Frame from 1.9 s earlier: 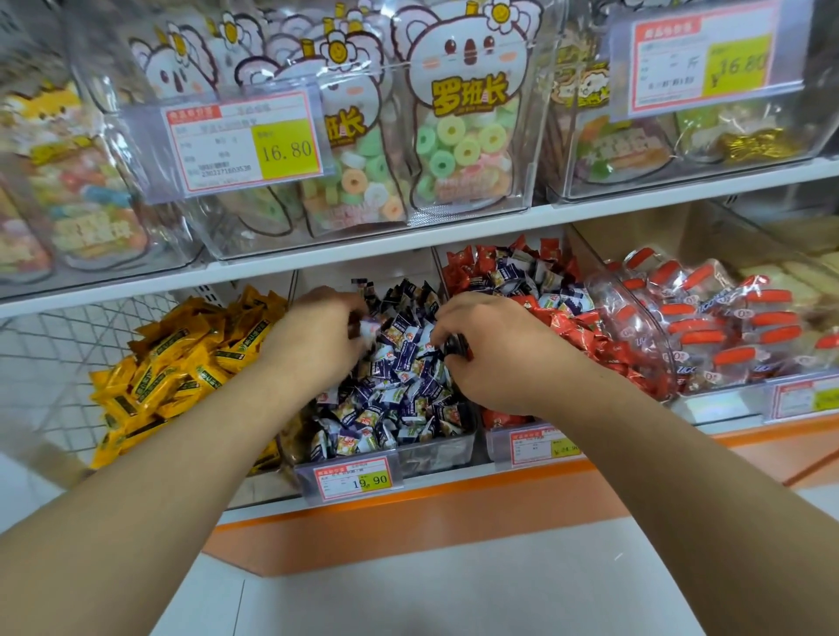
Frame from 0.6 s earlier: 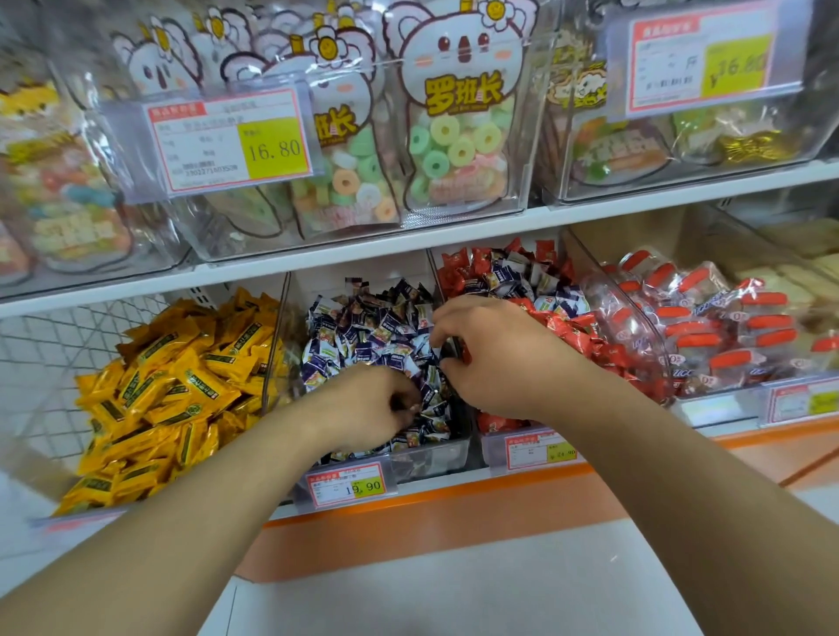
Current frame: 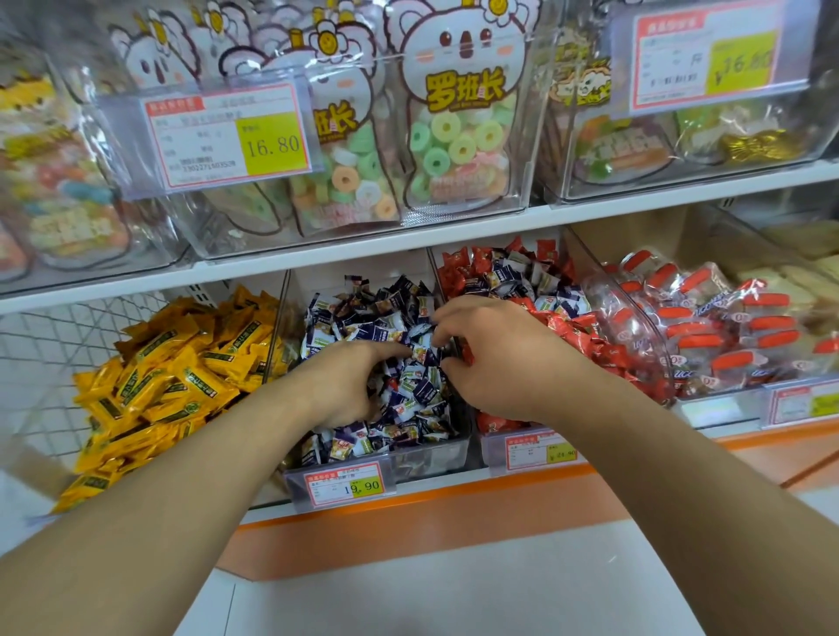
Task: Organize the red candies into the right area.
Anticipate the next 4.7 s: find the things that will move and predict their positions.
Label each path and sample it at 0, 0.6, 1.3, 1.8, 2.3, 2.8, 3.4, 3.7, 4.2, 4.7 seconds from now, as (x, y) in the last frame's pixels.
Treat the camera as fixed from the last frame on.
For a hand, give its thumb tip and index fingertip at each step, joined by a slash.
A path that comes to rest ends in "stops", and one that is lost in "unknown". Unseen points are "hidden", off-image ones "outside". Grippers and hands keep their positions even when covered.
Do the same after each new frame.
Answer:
left hand: (378, 409)/(415, 342) (388, 387)/(389, 401) (379, 407)/(399, 358) (394, 414)/(399, 370) (406, 428)/(400, 376) (418, 435)/(404, 383) (364, 400)/(385, 375) (382, 404)/(391, 404) (406, 396)/(399, 380) (400, 426)/(412, 397)

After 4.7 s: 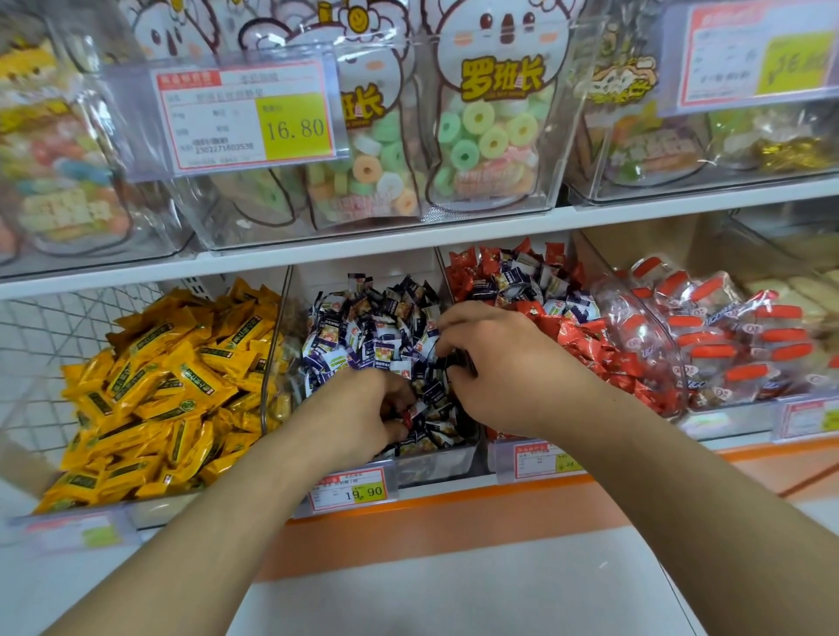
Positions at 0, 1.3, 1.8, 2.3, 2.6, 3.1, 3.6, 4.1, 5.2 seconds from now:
red wrapped candy: (405, 420) (442, 318) hidden hidden hidden hidden hidden hidden hidden
bunch of blue and white candies: hidden hidden hidden hidden (533, 298) (510, 285) (550, 260) (419, 335) hidden
left hand: (404, 430)/(416, 400) (418, 328)/(418, 312) (478, 361)/(479, 318) (512, 367)/(498, 334) (513, 362)/(483, 308) (506, 354)/(473, 301) (489, 335)/(473, 295) (412, 343)/(416, 322) (367, 324)/(378, 291)
right hand: (457, 365)/(442, 355) (439, 332)/(439, 329) (601, 321)/(563, 277) (509, 382)/(512, 304) (524, 316)/(526, 274) (498, 289)/(495, 280) (546, 268)/(545, 261) (441, 345)/(432, 319) (462, 327)/(432, 306)

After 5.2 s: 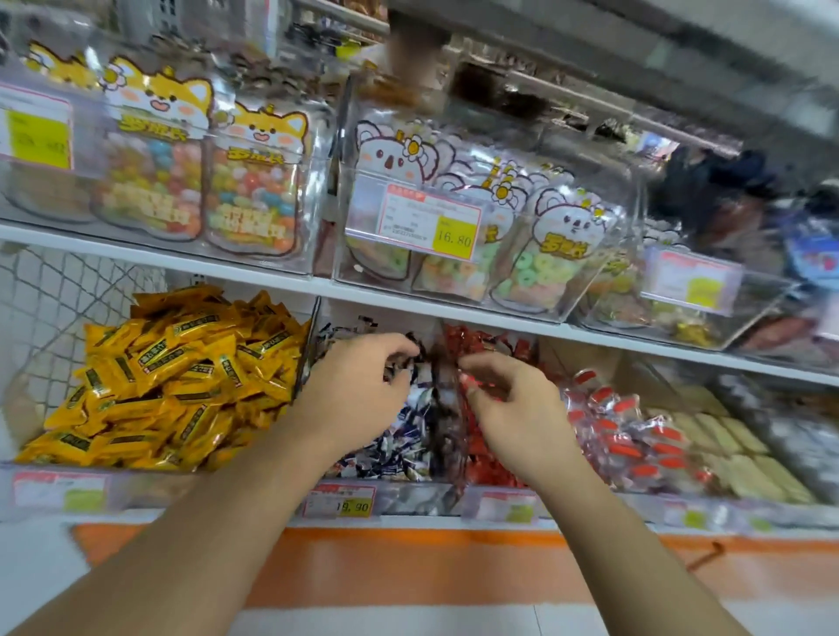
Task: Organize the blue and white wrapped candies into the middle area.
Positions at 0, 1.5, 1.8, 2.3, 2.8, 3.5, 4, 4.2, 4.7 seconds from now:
blue and white wrapped candy: hidden hidden hidden (480, 396) (438, 391) hidden hidden hidden hidden
blue and white wrapped candy: hidden hidden hidden hidden hidden (467, 393) (477, 393) (483, 382) (444, 387)
left hand: (408, 364)/(419, 341) (476, 422)/(482, 384) (473, 423)/(482, 385) (477, 409)/(486, 379) (446, 399)/(450, 356) (479, 412)/(479, 375) (478, 412)/(480, 376) (482, 397)/(483, 366) (453, 388)/(453, 358)
right hand: (476, 385)/(459, 363) (483, 454)/(479, 443) (466, 456)/(461, 433) (495, 407)/(492, 401) (499, 407)/(484, 378) (468, 398)/(460, 377) (478, 398)/(473, 389) (491, 387)/(491, 373) (484, 386)/(472, 373)

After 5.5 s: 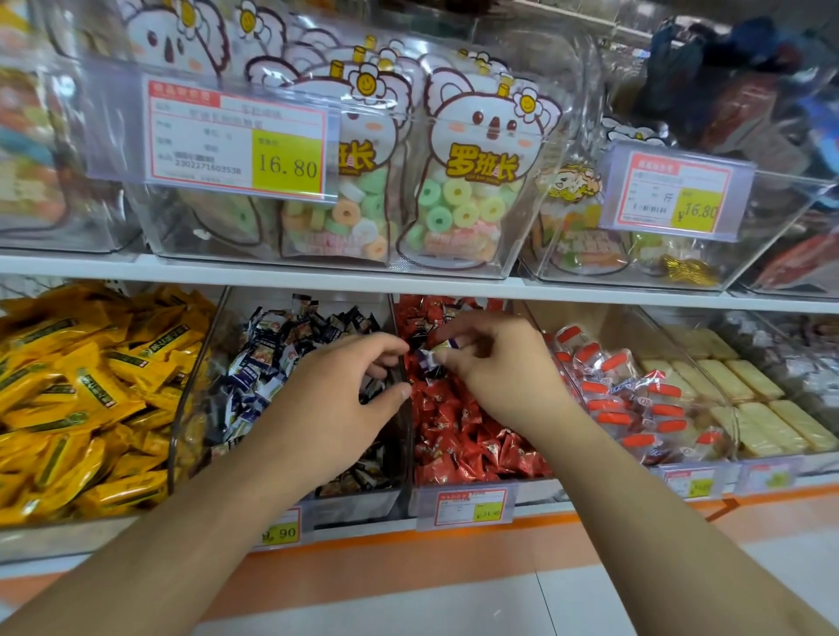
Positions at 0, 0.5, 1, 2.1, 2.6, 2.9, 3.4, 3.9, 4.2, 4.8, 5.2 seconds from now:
blue and white wrapped candy: (437, 354) (378, 373) hidden hidden hidden hidden hidden hidden hidden hidden hidden
blue and white wrapped candy: hidden hidden hidden hidden (435, 385) (436, 387) (441, 385) (398, 346) (374, 376) hidden hidden
blue and white wrapped candy: hidden hidden hidden hidden hidden hidden hidden hidden hidden (455, 377) (466, 357)
left hand: (413, 384)/(413, 342) (386, 371)/(384, 322) (431, 395)/(433, 346) (427, 397)/(424, 354) (426, 396)/(423, 354) (427, 395)/(424, 353) (427, 396)/(425, 360) (400, 360)/(393, 335) (401, 377)/(399, 324) (430, 404)/(428, 367) (427, 392)/(426, 354)
right hand: (439, 351)/(439, 342) (460, 379)/(470, 331) (446, 409)/(435, 366) (439, 378)/(434, 354) (430, 389)/(437, 372) (436, 393)/(443, 385) (432, 387)/(431, 382) (438, 345)/(429, 339) (454, 400)/(447, 385) (453, 382)/(447, 375) (474, 347)/(469, 347)

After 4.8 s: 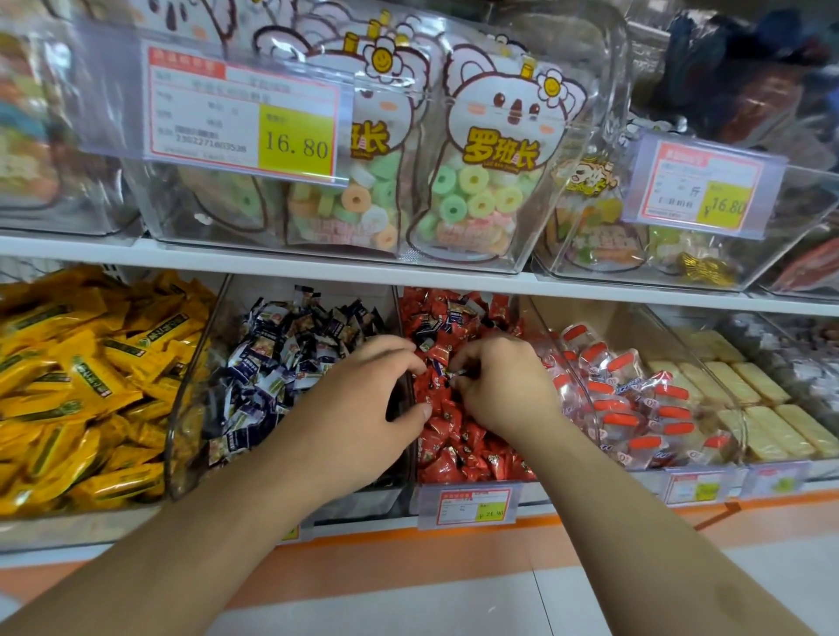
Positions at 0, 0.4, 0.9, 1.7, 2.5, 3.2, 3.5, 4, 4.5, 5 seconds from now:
blue and white wrapped candy: (459, 374) (472, 353) (368, 355) hidden hidden hidden hidden hidden hidden hidden
left hand: (435, 401)/(433, 363) (433, 389)/(432, 350) (385, 359)/(387, 326) (419, 383)/(426, 347) (415, 379)/(418, 334) (423, 372)/(417, 311) (425, 389)/(420, 338) (422, 372)/(413, 325) (408, 355)/(401, 312) (409, 362)/(409, 331)
right hand: (458, 379)/(452, 371) (480, 343)/(475, 344) (467, 341)/(458, 322) (463, 349)/(448, 345) (459, 337)/(458, 336) (431, 352)/(426, 333) (433, 358)/(432, 343) (424, 348)/(430, 351) (419, 329)/(425, 309) (424, 354)/(429, 331)

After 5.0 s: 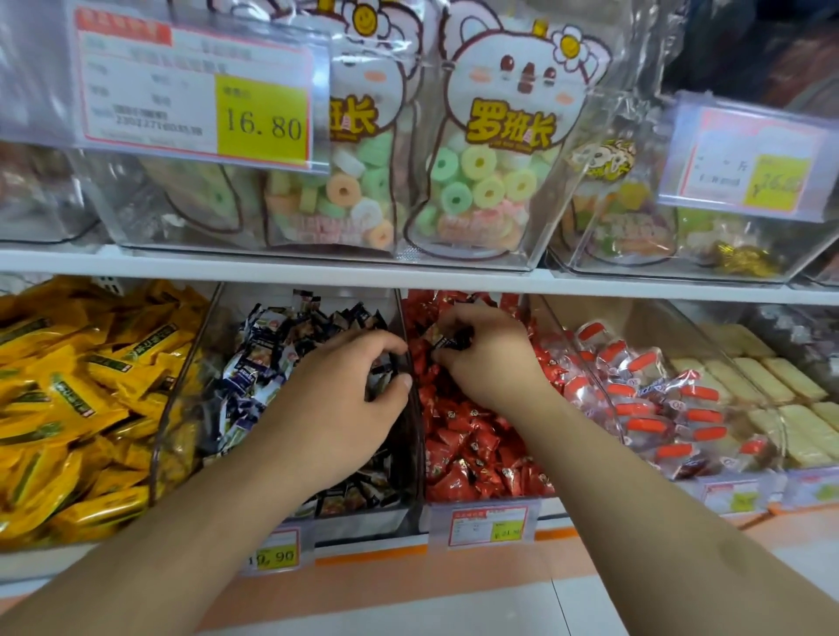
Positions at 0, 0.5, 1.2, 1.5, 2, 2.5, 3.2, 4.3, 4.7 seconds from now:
blue and white wrapped candy: (442, 337) (431, 346) (355, 375) hidden hidden hidden hidden hidden hidden
left hand: (413, 370)/(413, 336) (432, 360)/(427, 329) (391, 365)/(389, 320) (447, 402)/(431, 337) (450, 403)/(436, 345) (447, 402)/(436, 350) (446, 402)/(432, 348) (439, 400)/(428, 324) (450, 401)/(438, 340)
right hand: (430, 359)/(434, 334) (429, 365)/(424, 343) (491, 353)/(472, 330) (444, 384)/(453, 332) (466, 361)/(447, 352) (453, 329)/(468, 304) (473, 337)/(477, 319) (482, 370)/(483, 326) (497, 354)/(490, 342)

